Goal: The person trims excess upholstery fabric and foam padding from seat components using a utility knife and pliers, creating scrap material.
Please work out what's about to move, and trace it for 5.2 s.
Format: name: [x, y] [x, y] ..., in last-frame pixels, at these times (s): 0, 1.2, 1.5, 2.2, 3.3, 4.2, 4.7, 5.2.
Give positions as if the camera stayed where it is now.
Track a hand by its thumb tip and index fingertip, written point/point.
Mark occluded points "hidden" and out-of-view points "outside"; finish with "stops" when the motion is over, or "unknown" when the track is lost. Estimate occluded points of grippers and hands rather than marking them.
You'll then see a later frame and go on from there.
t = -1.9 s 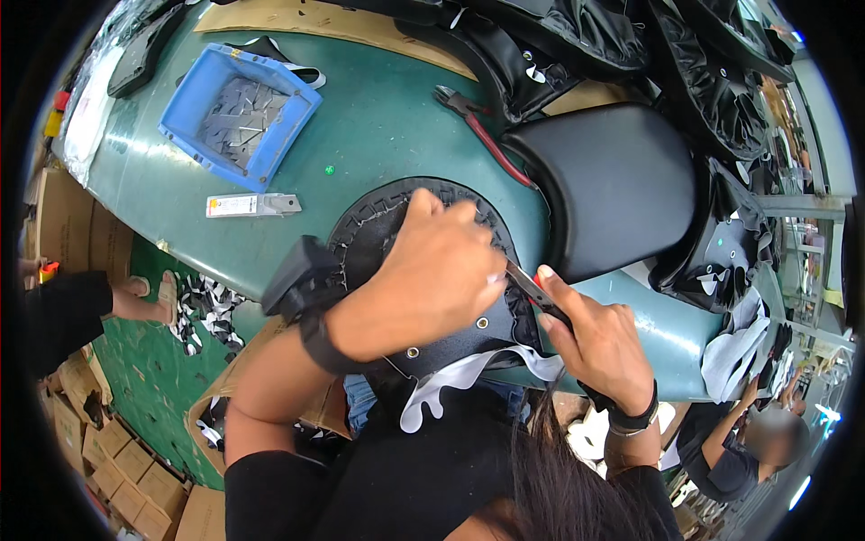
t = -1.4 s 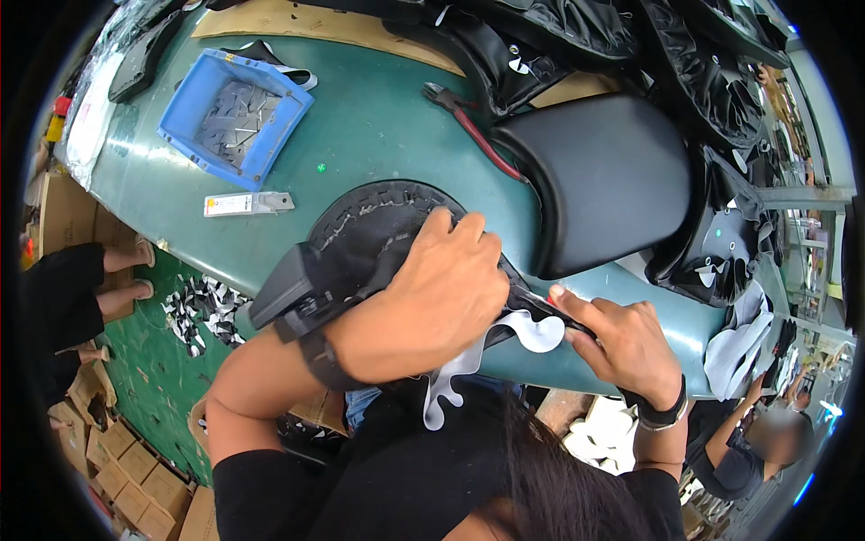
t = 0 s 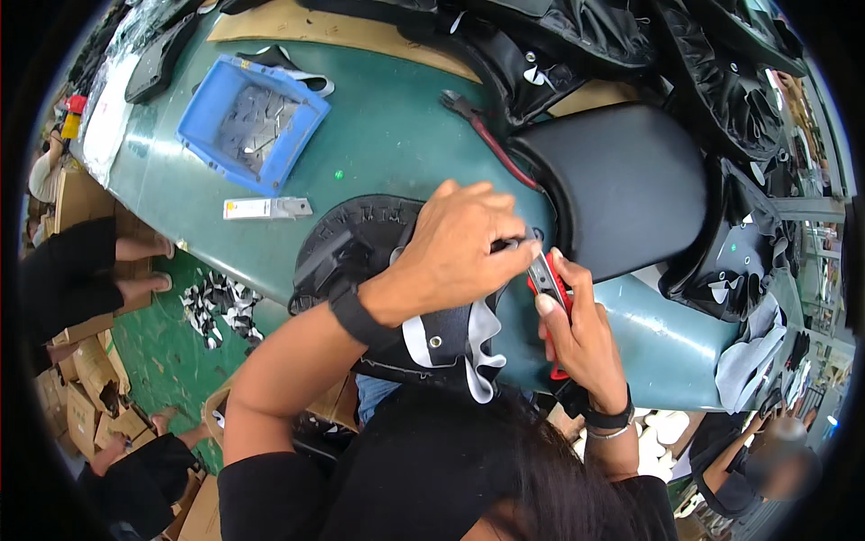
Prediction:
red utility knife: [549, 287] [535, 346] [531, 284] [552, 266] [512, 295] [552, 312] [585, 279] [563, 301]
black upholstered seat: [403, 291] [397, 279] [386, 308] [427, 301] [407, 326] hidden hidden hidden
black upholstered seat: hidden hidden outside outside outside outside [489, 300] [437, 291]
black and white fabric strip: [476, 335] [465, 297] [454, 269] [442, 272] hidden hidden hidden hidden
left hand: [529, 252]/[497, 242] [484, 249]/[444, 257] [496, 180]/[478, 220] [459, 225]/[424, 214] [367, 356]/[377, 335] [266, 14]/[271, 3] [453, 250]/[504, 201] [451, 301]/[476, 274]
right hand: [542, 300]/[550, 256] [537, 377]/[550, 330] [539, 317]/[546, 262] [547, 296]/[570, 236] [487, 317]/[505, 282] [521, 331]/[534, 303] [568, 304]/[585, 267] [554, 332]/[572, 280]

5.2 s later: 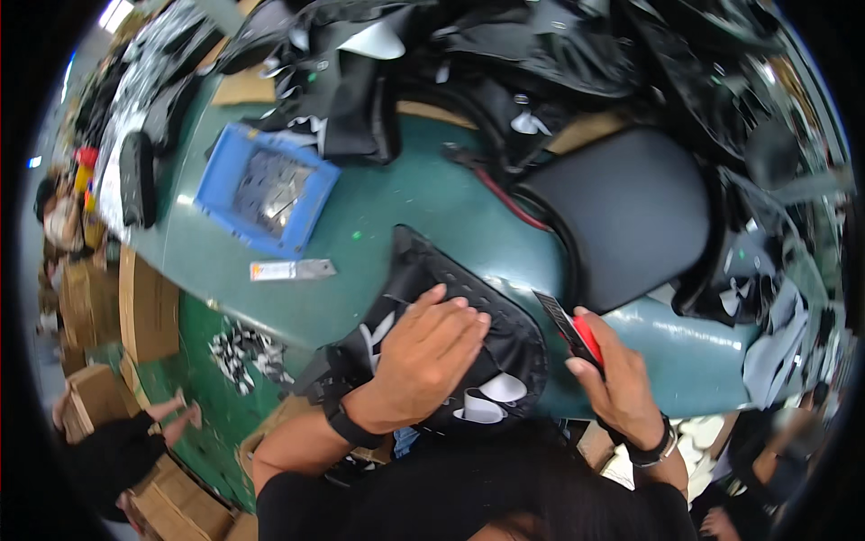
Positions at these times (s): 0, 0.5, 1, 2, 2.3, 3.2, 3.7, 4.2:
red utility knife: [573, 334] [530, 317] [561, 360] [531, 322] [522, 313] [550, 357] [556, 341] [563, 351]
black upholstered seat: [453, 338] [444, 333] [448, 350] [470, 364] [459, 355] [443, 341] [450, 359] [461, 350]
black and white fabric strip: hidden hidden hidden hidden hidden [445, 310] [486, 308] [500, 320]
left hand: [466, 345]/[486, 320] [466, 351]/[465, 340] [484, 344]/[491, 340] [475, 318]/[457, 313] [461, 305]/[437, 297] [428, 284]/[383, 305] [497, 302]/[466, 311] [524, 303]/[499, 311]
right hand: [567, 364]/[580, 313] [556, 348]/[508, 305] [582, 386]/[548, 348] [550, 351]/[522, 318] [539, 344]/[519, 307] [570, 396]/[560, 346] [566, 374]/[562, 324] [567, 383]/[572, 332]

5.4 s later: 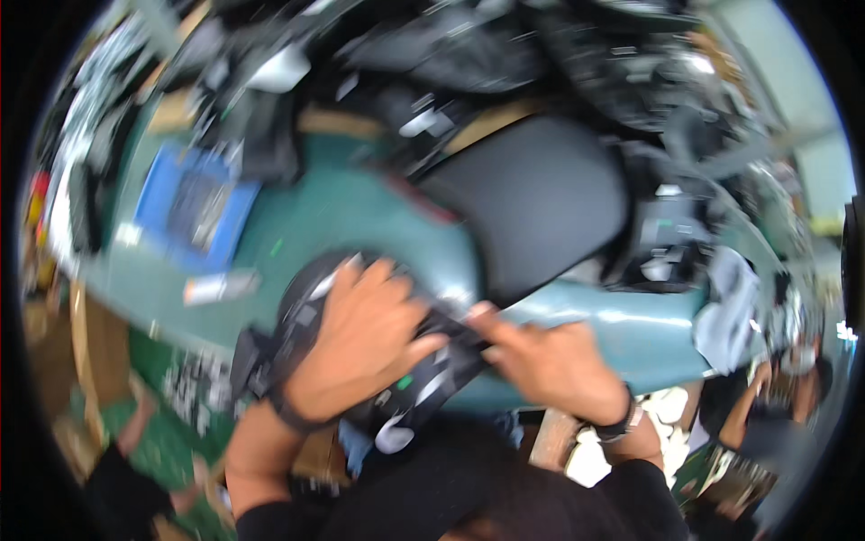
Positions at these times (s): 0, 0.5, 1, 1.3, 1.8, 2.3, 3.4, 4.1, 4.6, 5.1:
red utility knife: [470, 329] [471, 325] [458, 312] [467, 317] [488, 324] [488, 338] [467, 331] [507, 348] [492, 331] [457, 360]
black upholstered seat: [378, 345] [398, 356] [386, 323] [393, 325] [380, 339] [361, 344] [363, 334] [350, 340] [359, 336] [351, 332]
black and white fabric strip: [432, 331] hidden hidden hidden [447, 330] [444, 347] [412, 301] [408, 369] [417, 345] [409, 350]
left hand: [442, 334]/[410, 321] [406, 304]/[385, 313] [430, 325]/[408, 320] [436, 328]/[416, 324] [459, 343]/[434, 336] [455, 344]/[425, 349] [419, 239]/[408, 274] [439, 360]/[390, 347] [421, 303]/[409, 312] [420, 303]/[411, 307]
right hand: [497, 354]/[478, 309] [503, 357]/[484, 320] [488, 351]/[470, 310] [488, 355]/[472, 313] [512, 367]/[497, 319] [523, 371]/[504, 327] [466, 357]/[475, 313] [508, 369]/[511, 321] [488, 349]/[500, 302] [457, 368]/[453, 327]

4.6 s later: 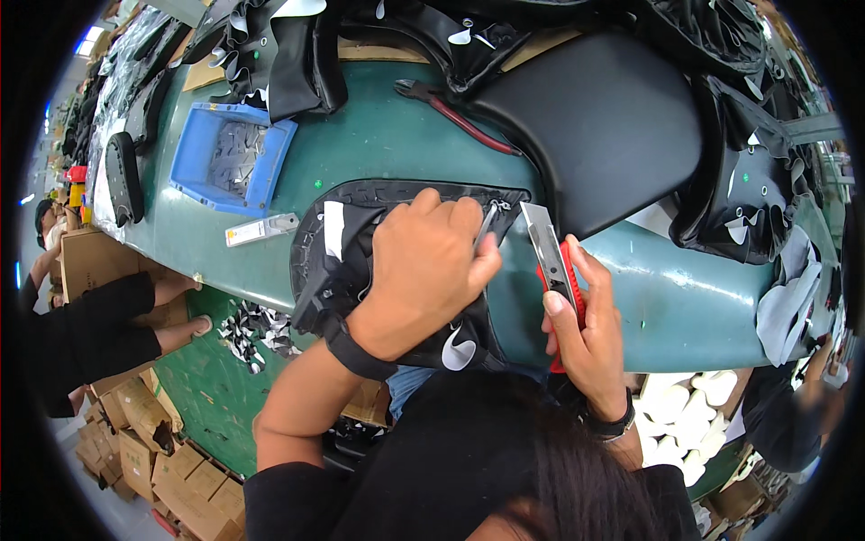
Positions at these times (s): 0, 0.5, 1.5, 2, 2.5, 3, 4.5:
red utility knife: [557, 275] [514, 305] [540, 316] [538, 341] [509, 271] [544, 280] [501, 276]
black upholstered seat: [406, 270] [397, 267] [388, 288] [397, 294] [409, 315] [410, 306] [105, 139]
black and white fabric strip: [470, 284] [459, 288] [484, 332] [413, 315] [440, 326] [436, 317] hidden
left hand: [478, 236]/[464, 245] [475, 235]/[464, 239] [485, 319]/[459, 317] [442, 300]/[411, 316] [443, 256]/[422, 260] [439, 258]/[411, 273] [153, 166]/[173, 127]
right hand: [550, 296]/[568, 242] [514, 313]/[514, 266] [564, 343]/[539, 293] [542, 374]/[545, 322] [527, 310]/[520, 249] [544, 312]/[548, 249] [479, 307]/[490, 279]

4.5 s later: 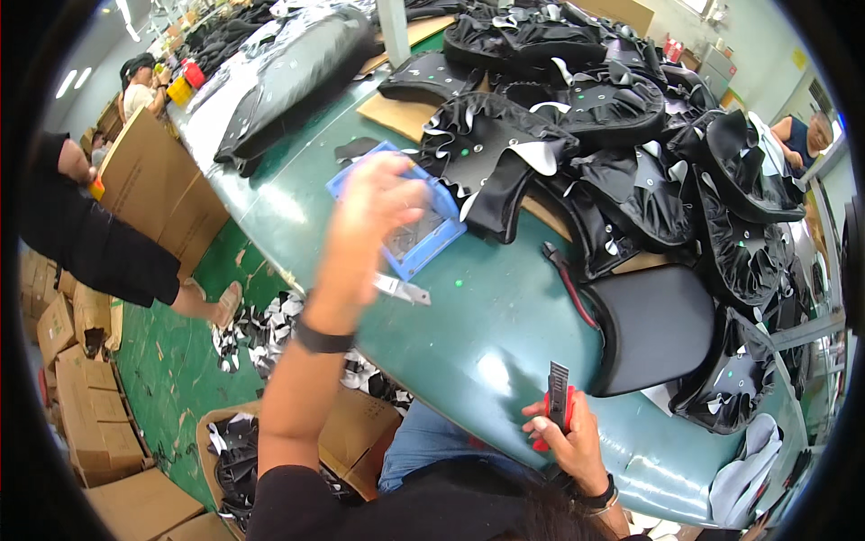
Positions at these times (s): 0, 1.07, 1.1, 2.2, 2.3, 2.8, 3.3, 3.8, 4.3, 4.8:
red utility knife: [557, 402] [598, 416] [595, 420] [582, 434] [584, 433] [588, 377] [580, 416] [584, 420] [589, 439] [577, 440]
black upholstered seat: [295, 88] [363, 80] stops
black upholstered seat: [493, 156] [527, 385] [528, 386] [524, 377] [525, 384] [521, 385] [524, 388] [526, 376] [548, 380] [536, 388]
black and white fabric strip: hidden hidden hidden hidden hidden hidden hidden [561, 387] [582, 356] [567, 362]
left hand: [397, 187]/[391, 156] [507, 381]/[533, 359] [528, 390]/[559, 362] [546, 433]/[537, 417] [554, 424]/[531, 417] [554, 394]/[544, 390] [556, 406]/[548, 405] [566, 382]/[558, 378] [582, 345]/[569, 346] [581, 310]/[562, 320]
right hand: [535, 418]/[547, 402] [580, 429]/[592, 406] [577, 435]/[589, 410] [581, 464]/[592, 421] [584, 460]/[595, 420] [569, 405]/[587, 367] [586, 446]/[592, 403] [586, 451]/[597, 410] [581, 461]/[601, 422] [572, 460]/[593, 424]

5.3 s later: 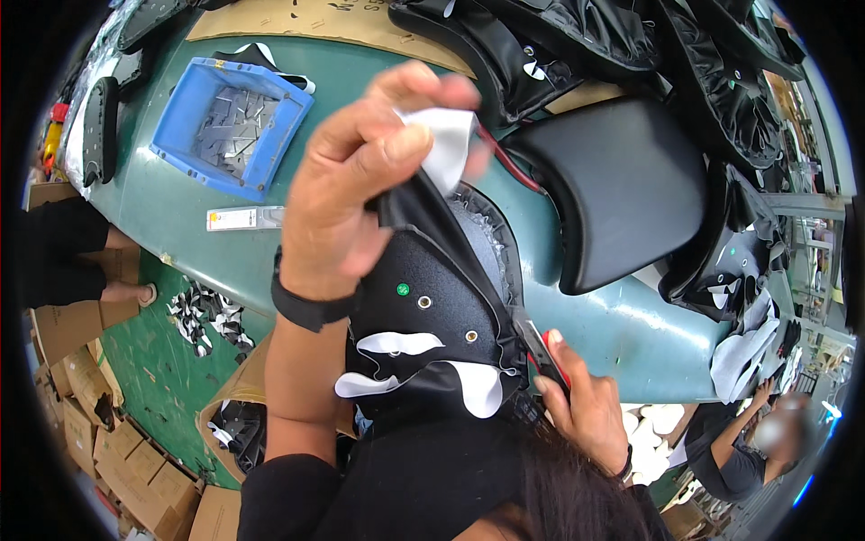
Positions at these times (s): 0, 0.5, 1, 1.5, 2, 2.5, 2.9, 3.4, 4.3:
red utility knife: [541, 352] [557, 360] [551, 331] [536, 289] [508, 371] [529, 336] [542, 320] [518, 277] [575, 288]
black upholstered seat: [432, 298] [444, 306] [418, 284] [389, 271] [393, 276] [379, 260] [386, 282] [416, 319] [397, 319]
black and white fabric strip: [439, 216] [489, 294] [495, 319] [437, 346] [455, 249] [465, 326] [409, 275] [447, 306] hidden
left hand: [429, 132]/[410, 157] [475, 240]/[435, 272] [528, 258]/[497, 278] [507, 275]/[476, 261] [473, 121]/[462, 151] [487, 311]/[466, 298] [406, 219]/[370, 213] [480, 280]/[446, 250] [285, 279]/[314, 247]
right hand: [537, 374]/[552, 326] [561, 381]/[561, 333] [553, 363]/[558, 315] [547, 320]/[554, 267] [518, 391]/[503, 346] [538, 365]/[536, 316] [545, 349]/[554, 298] [529, 325]/[533, 267] [544, 310]/[549, 270]

